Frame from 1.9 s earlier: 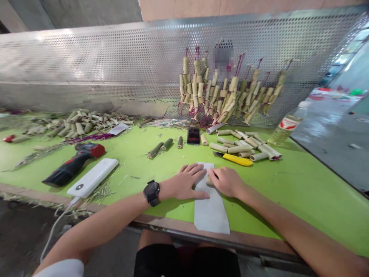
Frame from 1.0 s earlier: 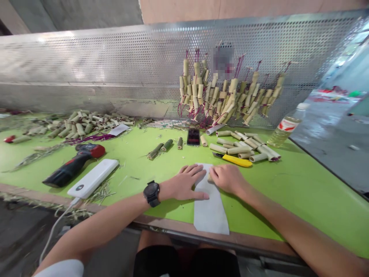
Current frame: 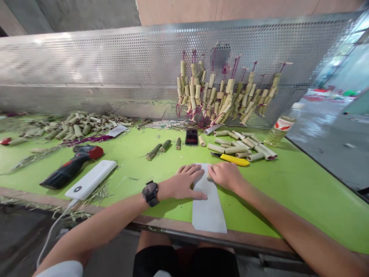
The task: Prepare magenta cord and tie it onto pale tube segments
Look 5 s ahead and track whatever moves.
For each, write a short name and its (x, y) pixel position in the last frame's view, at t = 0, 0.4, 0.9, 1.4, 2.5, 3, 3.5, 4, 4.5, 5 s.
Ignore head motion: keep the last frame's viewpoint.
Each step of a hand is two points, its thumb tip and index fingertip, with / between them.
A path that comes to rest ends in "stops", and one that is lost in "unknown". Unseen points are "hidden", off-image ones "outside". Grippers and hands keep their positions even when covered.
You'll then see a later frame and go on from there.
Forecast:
short pale tube segment: (210, 177) (208, 177) (203, 186) (208, 178) (211, 183) (210, 177) (209, 177) (210, 177) (210, 175) (209, 173)
left hand: (209, 200)/(206, 170) (209, 200)/(206, 170) (209, 201)/(206, 170) (209, 201)/(207, 170) (209, 181)/(207, 174) (207, 180)/(209, 168) (208, 185)/(206, 173) (208, 182)/(202, 174) (204, 174)/(199, 174) (203, 177)/(198, 176)
right hand: (206, 169)/(213, 177) (206, 169)/(212, 175) (201, 175)/(206, 181) (205, 168)/(213, 182) (205, 164)/(207, 189) (206, 160)/(210, 183) (205, 161)/(210, 185) (205, 162)/(210, 185) (205, 162)/(207, 182) (212, 155)/(209, 171)

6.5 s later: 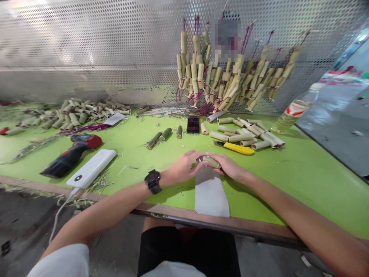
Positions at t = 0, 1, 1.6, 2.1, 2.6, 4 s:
short pale tube segment: (210, 162) (209, 163) (199, 152) (197, 158) (192, 148) (192, 150)
white rectangular sheet: (211, 189) (211, 189) (211, 189) (211, 189) (211, 189) (212, 170)
left hand: (207, 163)/(208, 155) (209, 168)/(209, 158) (202, 153)/(199, 141) (200, 165)/(203, 150) (195, 153)/(192, 137) (210, 179)/(209, 172)
right hand: (206, 153)/(208, 168) (207, 152)/(211, 167) (205, 157)/(203, 169) (223, 145)/(219, 144) (225, 143)/(224, 139) (188, 138)/(185, 142)

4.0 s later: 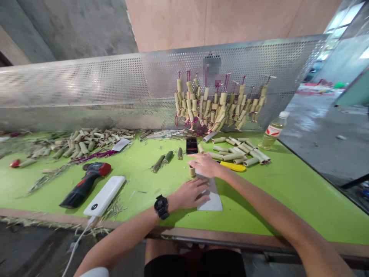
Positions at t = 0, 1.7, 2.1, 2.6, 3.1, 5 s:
white rectangular sheet: (210, 192) (210, 185) (210, 185) (210, 184) (209, 185) (207, 180)
right hand: (188, 161)/(185, 163) (237, 137)/(236, 149) (242, 138)/(241, 152) (249, 143)/(250, 153) unknown

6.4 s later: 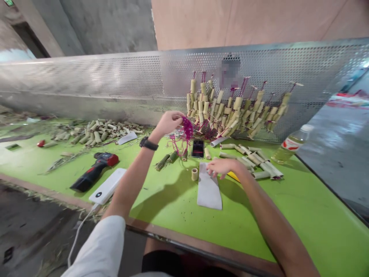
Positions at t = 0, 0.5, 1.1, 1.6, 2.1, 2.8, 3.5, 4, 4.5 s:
white rectangular sheet: (209, 187) (209, 187) (209, 187) (210, 184) (231, 141) hidden hidden hidden (240, 145)
bundle of magenta cord: (186, 129) (191, 142) (214, 140) (297, 117) (351, 109) (237, 143) (217, 143) (223, 142) (227, 137)
left hand: (181, 120)/(184, 119) (191, 131)/(195, 132) (205, 144)/(208, 136) (213, 208)/(220, 192) (236, 133)/(236, 126) (225, 143)/(228, 133) (214, 132)/(214, 135) (221, 133)/(221, 136) (209, 124)/(206, 127)
right hand: (207, 169)/(206, 174) (207, 161)/(207, 161) (216, 138)/(215, 136) (290, 116)/(295, 115) (337, 114)/(345, 104) (226, 145)/(221, 137) (223, 142)/(222, 132) (232, 122)/(228, 121) (261, 116)/(247, 118)

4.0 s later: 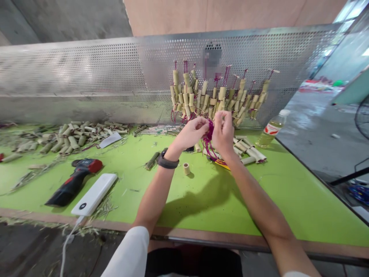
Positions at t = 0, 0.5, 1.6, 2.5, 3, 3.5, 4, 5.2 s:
bundle of magenta cord: (209, 134) (214, 128) (201, 149) (213, 133) (212, 136) (214, 127) (208, 129) (200, 123)
left hand: (208, 125)/(208, 128) (195, 117)/(193, 120) (210, 127)/(212, 127) (200, 112)/(198, 121) (202, 111)/(202, 120) (208, 133)/(208, 139) (206, 130)/(209, 134) (183, 116)/(181, 114)
right hand: (218, 112)/(214, 112) (245, 104)/(232, 107) (211, 112)/(205, 127) (229, 108)/(231, 117) (232, 102)/(232, 113) (237, 101)/(238, 111) (215, 111)/(211, 122) (261, 104)/(252, 116)

